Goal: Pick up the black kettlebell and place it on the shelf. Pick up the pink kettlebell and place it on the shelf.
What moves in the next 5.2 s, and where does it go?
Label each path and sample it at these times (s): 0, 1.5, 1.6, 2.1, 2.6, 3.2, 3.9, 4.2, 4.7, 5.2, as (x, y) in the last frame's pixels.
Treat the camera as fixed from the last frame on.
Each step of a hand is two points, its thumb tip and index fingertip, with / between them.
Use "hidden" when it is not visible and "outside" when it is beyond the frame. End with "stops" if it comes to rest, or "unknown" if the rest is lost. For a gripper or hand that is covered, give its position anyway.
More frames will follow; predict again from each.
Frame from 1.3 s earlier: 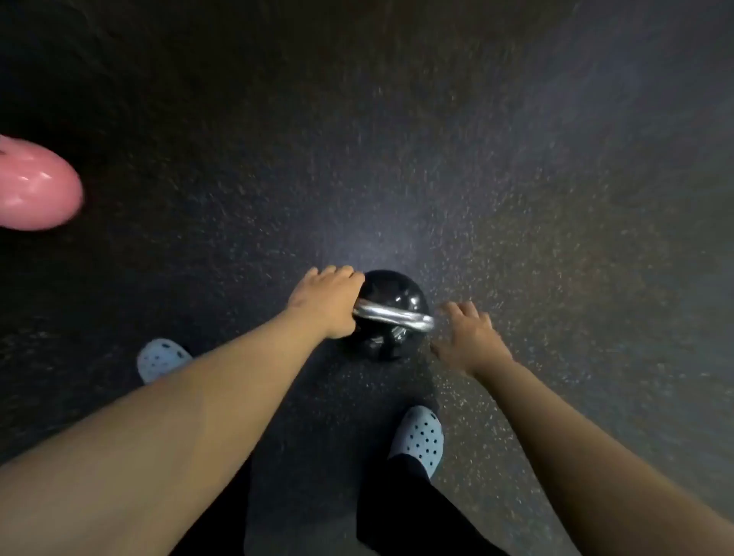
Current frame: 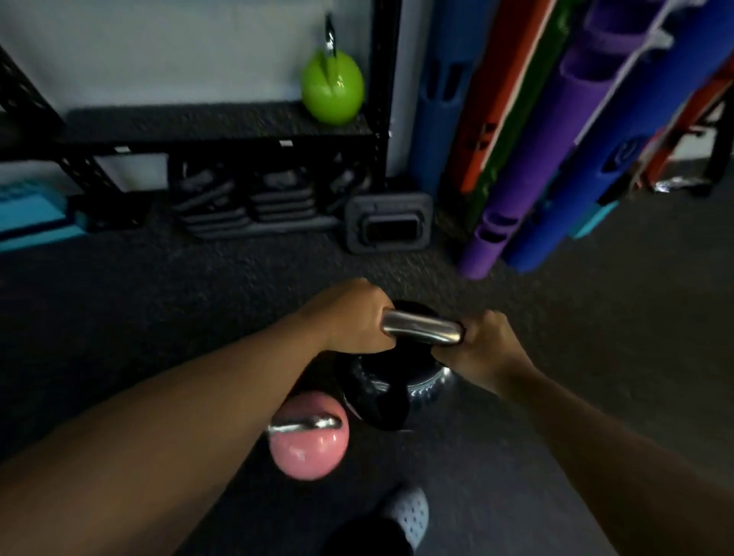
black kettlebell: (396, 369) (254, 85) stops
pink kettlebell: (307, 434) (307, 434) (307, 434) (307, 434) (307, 434) (307, 434) (297, 417) (257, 344) (143, 165) (93, 83)
left hand: (383, 333)/(371, 331) (233, 50)/(231, 45) (235, 46)/(231, 42) (236, 52)/(228, 34) (240, 135)/(242, 121) (250, 390)/(263, 376) (268, 400)/(263, 395) (218, 309)/(212, 311) (104, 133)/(94, 134) (66, 56)/(61, 52)
right hand: (435, 344)/(438, 340) (258, 48)/(264, 46) (256, 44)/(264, 41) (250, 45)/(263, 31) (274, 118)/(267, 111) (303, 359)/(295, 354) (293, 393)/(296, 390) (240, 300)/(245, 299) (134, 132)/(142, 134) (88, 55)/(93, 54)

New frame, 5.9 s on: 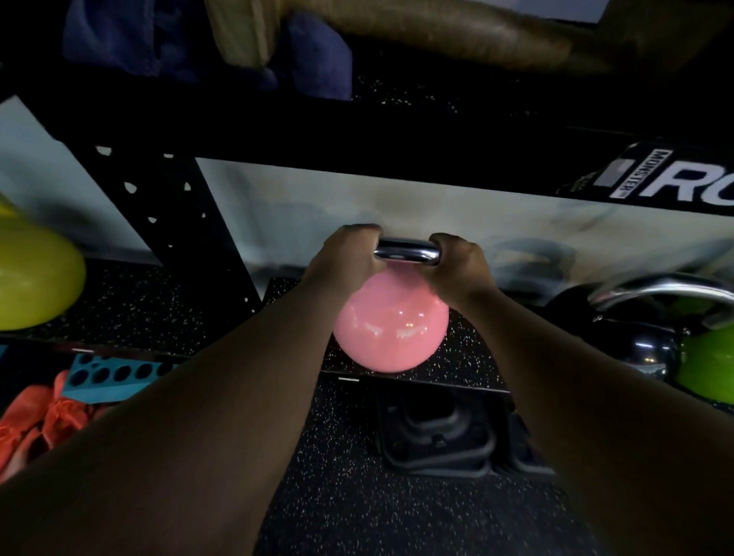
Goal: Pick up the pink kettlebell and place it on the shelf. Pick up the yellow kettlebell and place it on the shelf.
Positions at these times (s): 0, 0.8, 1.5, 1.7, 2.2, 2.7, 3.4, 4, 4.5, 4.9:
pink kettlebell: (391, 314) (382, 296) stops
yellow kettlebell: outside outside outside outside outside outside outside (45, 470) (80, 323) (91, 301)
left hand: (379, 261)/(377, 254) (257, 394)/(223, 340) unknown
right hand: (423, 260)/(424, 259) (323, 355)/(289, 308) unknown

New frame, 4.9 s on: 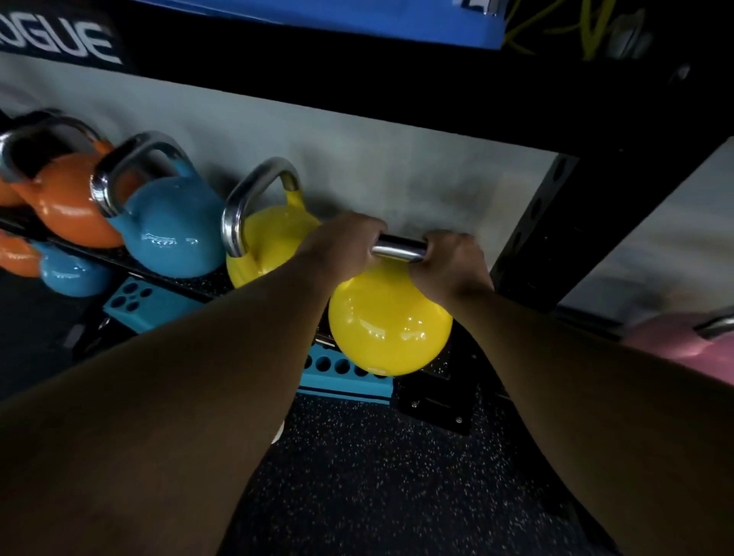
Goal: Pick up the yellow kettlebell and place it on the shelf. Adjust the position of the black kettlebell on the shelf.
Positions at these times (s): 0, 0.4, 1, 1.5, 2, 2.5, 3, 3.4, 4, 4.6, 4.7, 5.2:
left hand: (372, 254)/(376, 248) (374, 254)/(375, 240) (417, 327)/(440, 256) outside outside outside outside outside outside outside outside outside
right hand: (424, 265)/(419, 258) (427, 265)/(423, 254) (517, 345)/(500, 296) outside outside outside outside outside outside outside outside outside

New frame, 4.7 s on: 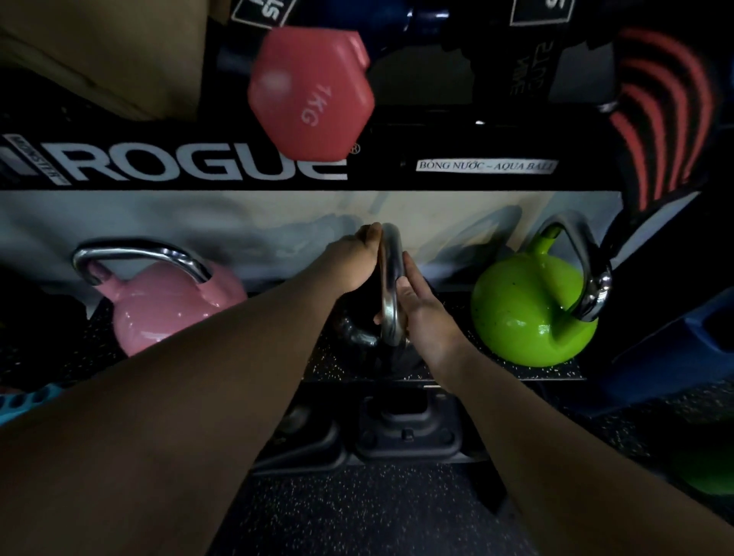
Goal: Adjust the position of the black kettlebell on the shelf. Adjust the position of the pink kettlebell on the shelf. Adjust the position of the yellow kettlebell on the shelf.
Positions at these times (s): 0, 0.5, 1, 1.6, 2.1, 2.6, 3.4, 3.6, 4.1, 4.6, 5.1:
black kettlebell: (374, 321) (343, 308) (343, 308) (343, 308) (343, 308) (343, 308) (343, 308) (343, 308) (343, 308) hidden hidden
pink kettlebell: (172, 302) (172, 302) (183, 315) (173, 319) (173, 316) (169, 315) (171, 315) (166, 317) (157, 313) stops
left hand: (370, 230)/(363, 230) (255, 233)/(252, 214) (101, 252)/(77, 232) (100, 227)/(117, 236) (104, 218)/(121, 210) (103, 211)/(142, 213) (108, 218)/(135, 220) (91, 233)/(109, 220) outside outside outside
right hand: (400, 278)/(403, 252) (274, 256)/(288, 217) (123, 253)/(167, 249) (122, 250)/(112, 250) (125, 256)/(124, 244) (101, 262)/(117, 242) (87, 262)/(114, 244) (87, 270)/(120, 263) outside outside outside

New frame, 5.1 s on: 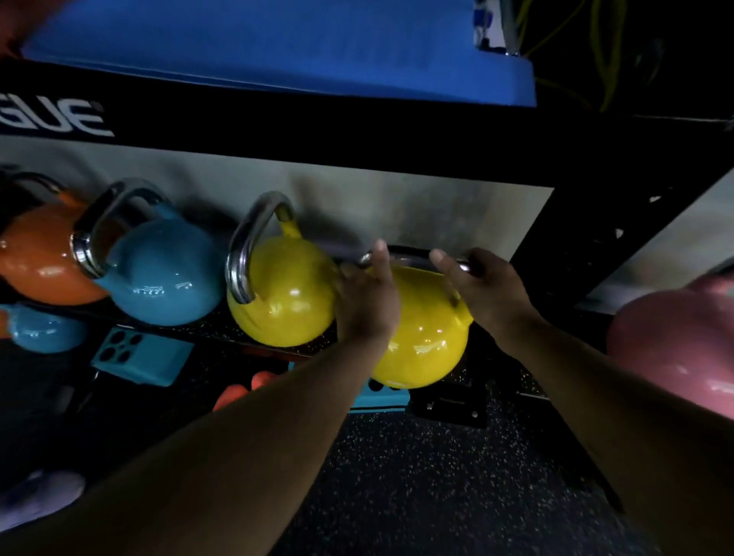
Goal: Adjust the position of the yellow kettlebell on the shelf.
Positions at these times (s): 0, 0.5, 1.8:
left hand: (378, 239)/(359, 252) (413, 215)/(418, 226) (408, 218)/(418, 225)
right hand: (436, 252)/(449, 277) (439, 260)/(433, 238) (431, 257)/(424, 233)

